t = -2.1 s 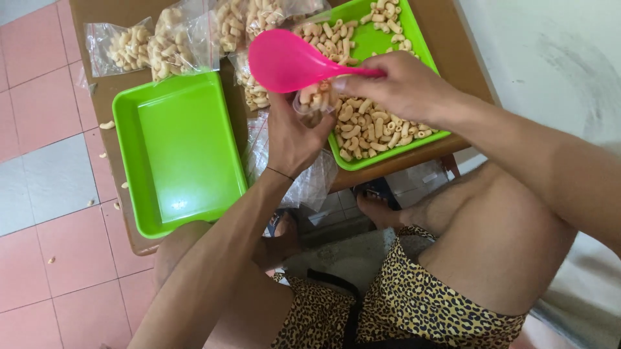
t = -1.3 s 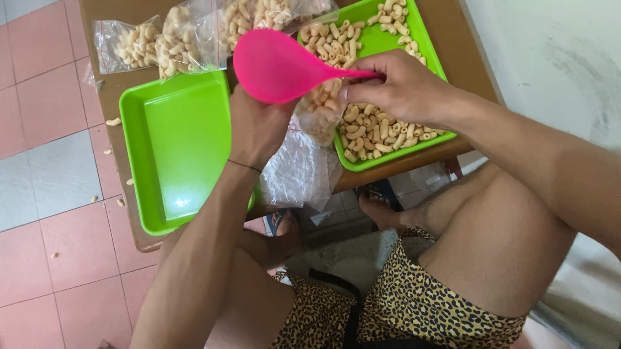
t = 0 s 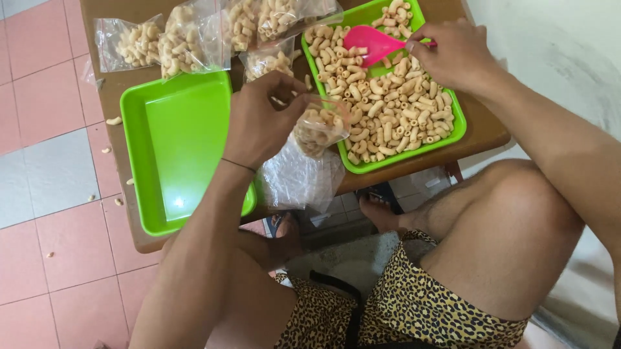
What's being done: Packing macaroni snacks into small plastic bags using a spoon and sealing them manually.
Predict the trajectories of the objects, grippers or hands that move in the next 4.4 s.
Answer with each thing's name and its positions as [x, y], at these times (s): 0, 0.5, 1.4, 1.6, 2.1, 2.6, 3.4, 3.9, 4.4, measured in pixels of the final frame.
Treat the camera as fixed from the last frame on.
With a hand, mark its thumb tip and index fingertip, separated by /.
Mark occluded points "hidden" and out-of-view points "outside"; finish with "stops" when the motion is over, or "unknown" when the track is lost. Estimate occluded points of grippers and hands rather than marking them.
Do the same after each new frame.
pink plastic spoon: [376, 45] [394, 22] [396, 20] [376, 47] [370, 51] [384, 36] [383, 32] [350, 59] [411, 30]
small clear zip bag of macaroni: [319, 126] [317, 121] [313, 113] [315, 116] [319, 113] [317, 116] [319, 114] [319, 111] [316, 108]
left hand: [307, 98]/[303, 96] [302, 83]/[302, 89] [295, 86]/[295, 88] [300, 89]/[295, 91] [289, 103]/[311, 96] [287, 103]/[301, 102] [295, 97]/[304, 96] [290, 90]/[299, 89] [289, 94]/[297, 94]
right hand: [409, 41]/[411, 41] [438, 22]/[436, 28] [427, 25]/[428, 16] [408, 46]/[411, 43] [401, 48]/[404, 49] [421, 36]/[422, 43] [428, 25]/[429, 21] [399, 60]/[401, 43] [449, 28]/[455, 26]

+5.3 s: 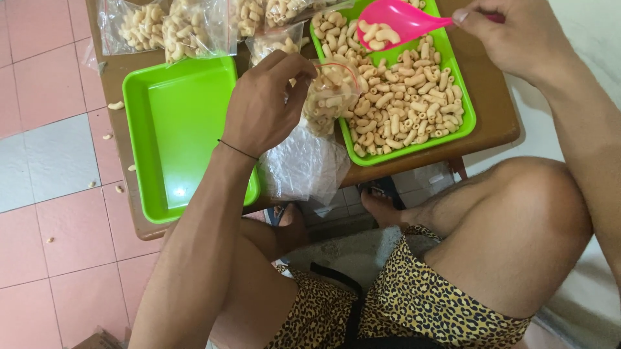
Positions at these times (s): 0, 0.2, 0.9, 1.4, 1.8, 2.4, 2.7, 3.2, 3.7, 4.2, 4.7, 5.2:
pink plastic spoon: [403, 22] [383, 28] [400, 41] [409, 48] [411, 30] [379, 12] [330, 24] [323, 6] [305, 7] outside outside [413, 20]
small clear zip bag of macaroni: [331, 97] [330, 97] [328, 94] [330, 93] [327, 94] [327, 95] [330, 86] [318, 73] [325, 74] [337, 77] [355, 117] [345, 114]
left hand: [306, 77]/[312, 76] [306, 75]/[311, 73] [301, 77]/[307, 73] [303, 75]/[308, 75] [302, 75]/[307, 74] [303, 74]/[307, 71] [310, 73]/[314, 72] [293, 57]/[299, 57] [293, 52]/[292, 43] [345, 108]/[342, 70] [369, 127]/[361, 98] [359, 109]/[359, 117]
right hand: [457, 15]/[464, 29] [439, 22]/[438, 26] unknown

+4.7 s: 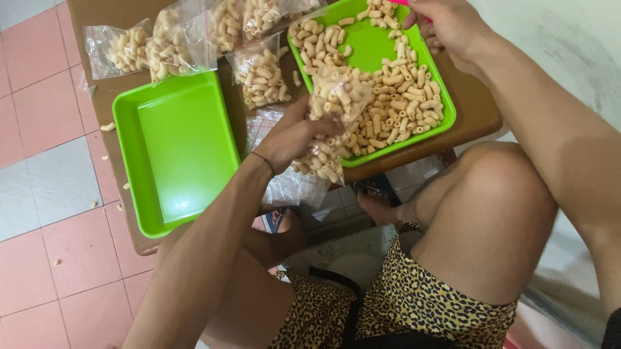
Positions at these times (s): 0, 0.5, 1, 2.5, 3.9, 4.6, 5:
pink plastic spoon: [398, 2] [383, 21] [408, 26] stops
small clear zip bag of macaroni: [330, 122] [322, 119] [352, 98] [361, 92] [360, 83] [364, 87] [363, 90]
left hand: [342, 131]/[336, 103] [334, 113]/[336, 122] [366, 68]/[361, 81] [358, 74]/[354, 85] [365, 73]/[369, 82] stops
right hand: outside/[411, 31] [408, 28]/[418, 45] [373, 69]/[375, 78] [374, 77]/[368, 80] [380, 73]/[374, 60] [382, 77]/[372, 66] [380, 71]/[373, 65]

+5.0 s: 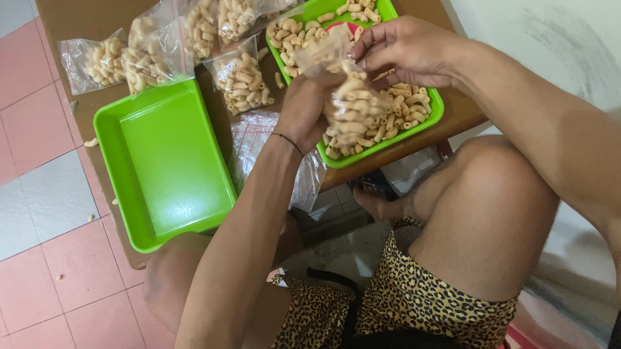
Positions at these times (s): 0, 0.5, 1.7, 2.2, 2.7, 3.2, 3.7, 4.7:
small clear zip bag of macaroni: [344, 89] [341, 76] [337, 73] [340, 77] [343, 80] [346, 81] [347, 86] [351, 99]
left hand: [347, 76]/[347, 78] [326, 52]/[345, 59] [339, 70]/[336, 77] [339, 69]/[335, 76] [345, 76]/[340, 80] [341, 69]/[351, 71] [346, 73]/[347, 77] [335, 62]/[340, 72]
right hand: [360, 69]/[353, 63] [365, 72]/[353, 60] [347, 66]/[348, 64] [358, 76]/[348, 69] [347, 61]/[345, 67] [346, 76]/[349, 76] [344, 68]/[346, 81] [367, 84]/[359, 87]

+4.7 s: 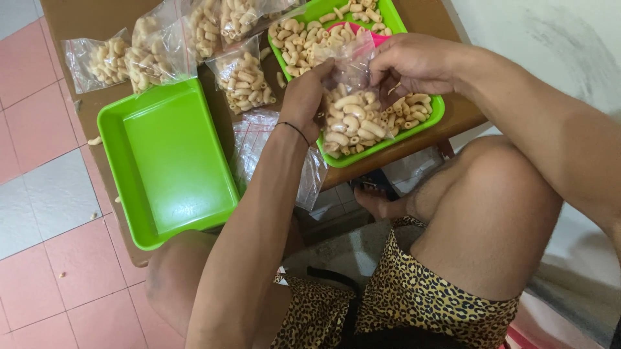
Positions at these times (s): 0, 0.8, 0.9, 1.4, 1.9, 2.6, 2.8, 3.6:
small clear zip bag of macaroni: [352, 99] [296, 82] [292, 84] [286, 135] [284, 135] [287, 135] [289, 134] [295, 129]
left hand: [336, 62]/[341, 72] [233, 54]/[273, 44] [243, 72]/[246, 47] [282, 113]/[280, 104] [277, 115]/[273, 113] [274, 117]/[269, 115] [277, 120]/[270, 118] [269, 120]/[265, 117]
right hand: [367, 84]/[360, 87] [341, 41]/[340, 45] [336, 48]/[339, 46] [300, 96]/[307, 100] [297, 104]/[308, 106] [302, 101]/[311, 104] [300, 106]/[306, 105] [301, 106]/[309, 107]

